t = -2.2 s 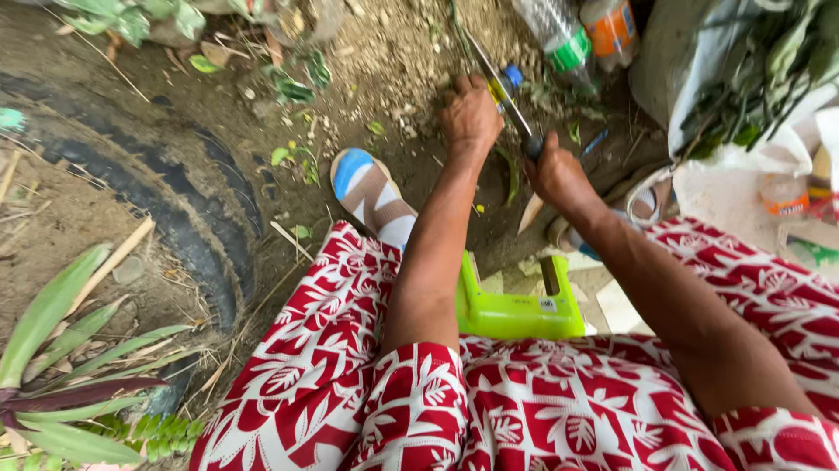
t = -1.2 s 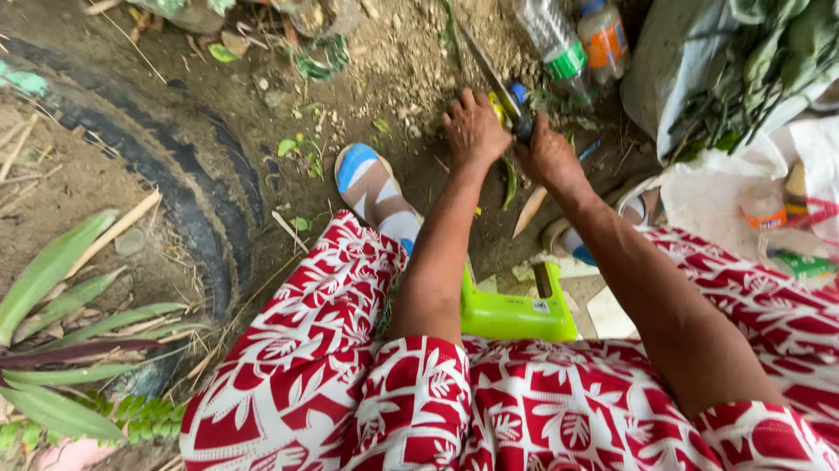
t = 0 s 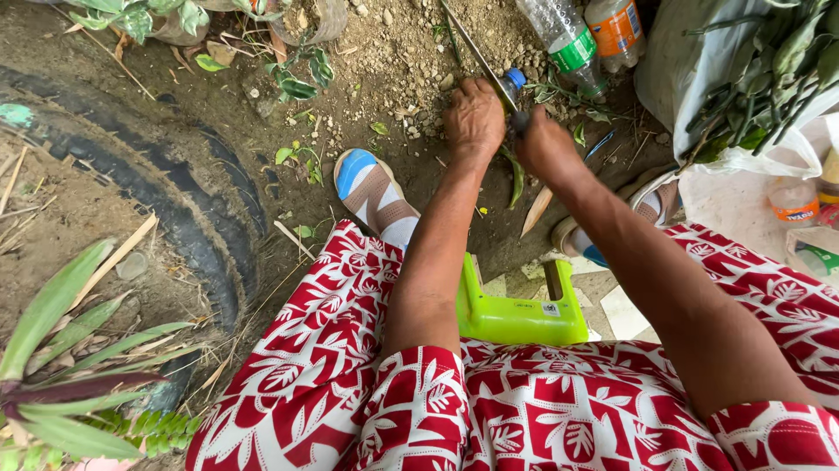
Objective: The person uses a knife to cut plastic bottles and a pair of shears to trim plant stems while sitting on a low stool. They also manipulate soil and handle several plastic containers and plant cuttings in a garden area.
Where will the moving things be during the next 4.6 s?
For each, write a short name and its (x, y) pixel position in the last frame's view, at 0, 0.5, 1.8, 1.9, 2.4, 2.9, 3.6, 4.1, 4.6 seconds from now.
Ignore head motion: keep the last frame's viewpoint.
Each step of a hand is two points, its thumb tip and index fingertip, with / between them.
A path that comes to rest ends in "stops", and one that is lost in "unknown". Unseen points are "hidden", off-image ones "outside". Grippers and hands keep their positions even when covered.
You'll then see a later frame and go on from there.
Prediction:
large knife with black and orange handle: (499, 89) (502, 84) (516, 83) (539, 79) (534, 86) (550, 74) stops
small plastic bottle with yellow label: (493, 96) (498, 95) (499, 95) (495, 86) (457, 64) (453, 11) outside outside (442, 10)
black-handled shears: hidden hidden hidden hidden hidden outside outside outside (604, 71)
left hand: (487, 109)/(476, 90) (496, 109)/(479, 80) (500, 116)/(482, 74) (495, 114)/(474, 70) (489, 77)/(434, 53) (481, 41)/outside outside (429, 7)/outside (439, 50)/outside
right hand: (522, 137)/(535, 120) (525, 136)/(542, 117) (525, 142)/(548, 119) (537, 139)/(561, 118) (539, 151)/(565, 111) outside outside outside (602, 144)/(580, 109)

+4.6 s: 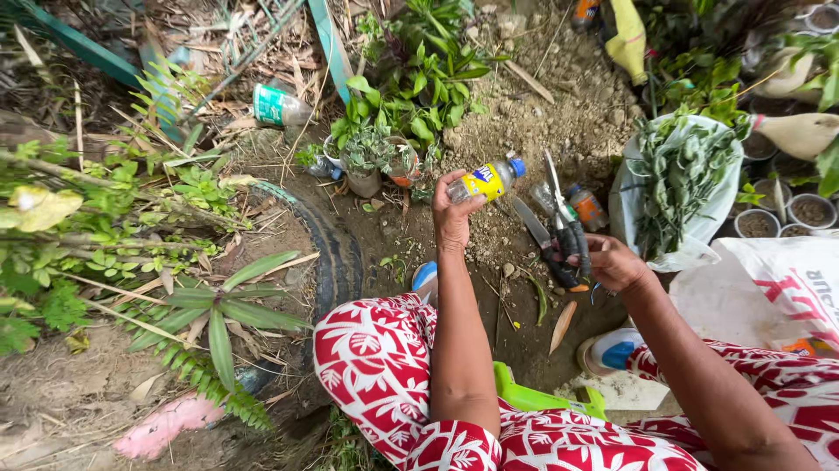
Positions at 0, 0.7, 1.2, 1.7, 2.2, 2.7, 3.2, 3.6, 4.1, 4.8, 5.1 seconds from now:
small plastic bottle with yellow label: (484, 182) (502, 178) (495, 186) (510, 195) (527, 201) (534, 195) (545, 203) (550, 206) (545, 195) (559, 193) (558, 195)
black-handled shears: (566, 220) (595, 248) (575, 274) (578, 270) (579, 271) (586, 267) (593, 279) (600, 275) (602, 269) stops
left hand: (481, 197)/(462, 172) (493, 193)/(475, 161) (494, 211)/(472, 177) (506, 221)/(491, 186) (520, 226)/(510, 188) (529, 226)/(514, 187) (535, 238)/(529, 202) (543, 244)/(538, 208) (545, 241)/(509, 161) (549, 213)/(532, 176) (549, 219)/(535, 178)
right hand: (573, 260)/(558, 244) (627, 309)/(576, 263) (604, 336)/(561, 283) (610, 329)/(563, 285) (590, 317)/(568, 283) (584, 296)/(575, 284) (585, 304)/(574, 284) (594, 297)/(585, 292) (597, 291)/(596, 291) (595, 284)/(591, 270) (592, 289)/(591, 276)

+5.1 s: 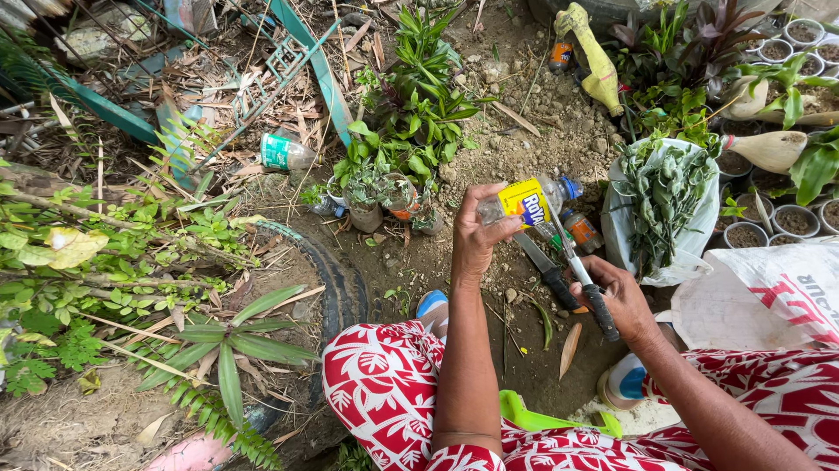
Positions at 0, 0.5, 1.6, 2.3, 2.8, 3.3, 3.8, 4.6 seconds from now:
small plastic bottle with yellow label: (523, 201) (523, 202) (522, 208) (525, 200) (516, 218) (526, 221) (528, 217) (521, 219)
left hand: (518, 222)/(503, 190) (518, 219)/(502, 188) (519, 243)/(504, 203) (509, 220)/(495, 187) (519, 248)/(511, 201) (526, 252)/(521, 203) (526, 250)/(522, 200) (535, 251)/(520, 200)

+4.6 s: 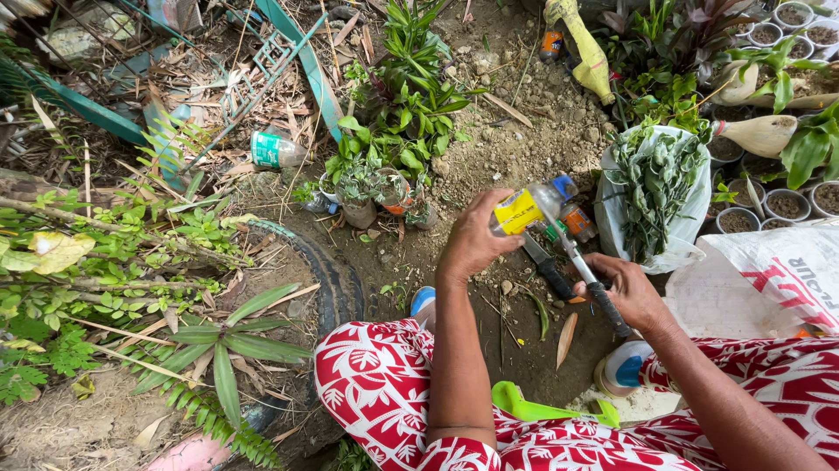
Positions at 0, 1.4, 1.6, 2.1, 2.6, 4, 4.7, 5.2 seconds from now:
small plastic bottle with yellow label: (516, 212) (518, 203) (527, 209) (530, 210) (522, 206) (529, 199) (522, 205) (518, 203)
black-handled shears: (581, 268) (580, 267) (583, 265) (586, 264) (587, 269) (585, 264) (581, 270) (564, 272)
left hand: (531, 244)/(515, 193) (516, 239)/(503, 186) (522, 241)/(514, 190) (531, 242)/(513, 193) (518, 237)/(507, 192) (515, 227)/(517, 186) (507, 227)/(512, 188) (495, 223)/(508, 189)

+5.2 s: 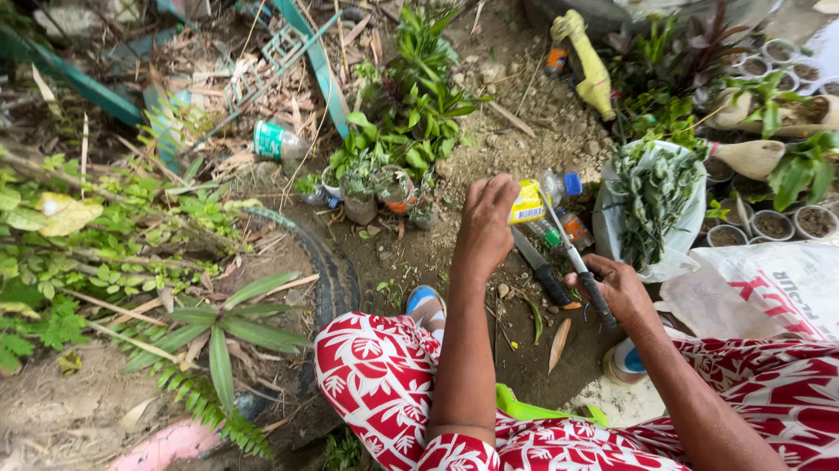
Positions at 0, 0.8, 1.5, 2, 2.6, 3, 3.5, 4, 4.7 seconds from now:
small plastic bottle with yellow label: (526, 201) (477, 243) (461, 248) (456, 252) (465, 248) (461, 258) (476, 253) (476, 267) (469, 279)
black-handled shears: (578, 264) (539, 251) (490, 158) (483, 174) (483, 168) (484, 163) (484, 163) hidden hidden
clear bottle top with blue cap: hidden (503, 270) (503, 270) (503, 270) (508, 288) (519, 252) (311, 228) (311, 228) hidden
left hand: (502, 221)/(517, 187) (488, 258)/(468, 232) (480, 255)/(451, 243) (473, 258)/(442, 249) (481, 259)/(453, 242) (480, 264)/(453, 259) (493, 263)/(462, 254) (492, 280)/(464, 263) (478, 292)/(459, 263)
right hand: (566, 277)/(573, 272) (554, 296)/(562, 291) (510, 204)/(525, 197) (512, 192)/(513, 199) (512, 271)/(510, 269) (516, 236)/(519, 237) (428, 178)/(425, 167) (554, 298)/(560, 300) (547, 312)/(559, 292)

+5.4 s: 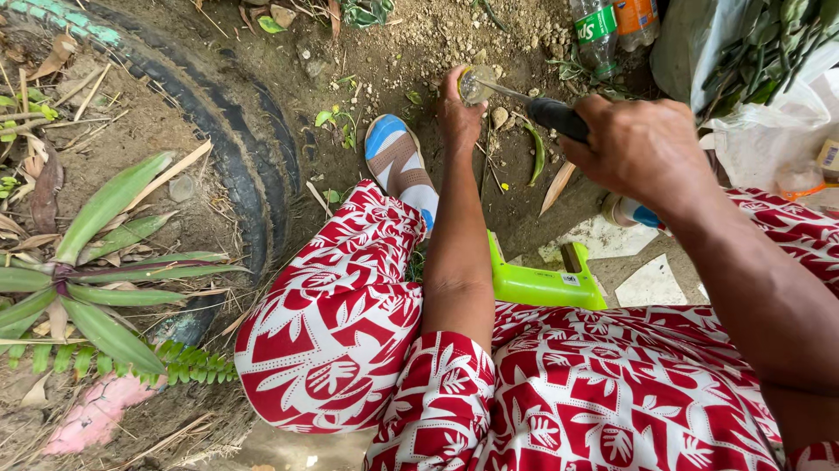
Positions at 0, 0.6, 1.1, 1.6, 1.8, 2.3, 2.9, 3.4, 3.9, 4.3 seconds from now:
large knife with black and orange handle: (531, 103) (495, 88) (472, 74) (440, 65) (462, 62) (472, 100) (541, 123) (521, 103) (495, 89) (471, 105)
small plastic bottle with yellow label: (476, 85) (484, 86) (481, 83) (476, 83) (477, 83) (484, 85) (483, 91) (488, 91) stops
right hand: (561, 143)/(594, 128) (536, 115)/(558, 98) (522, 98)/(526, 85) (504, 83)/(519, 73) (506, 59)/(538, 76) (522, 114)/(526, 97) (554, 128)/(555, 109) (534, 131)/(548, 104) (548, 115)/(555, 102) (523, 134)/(534, 120)

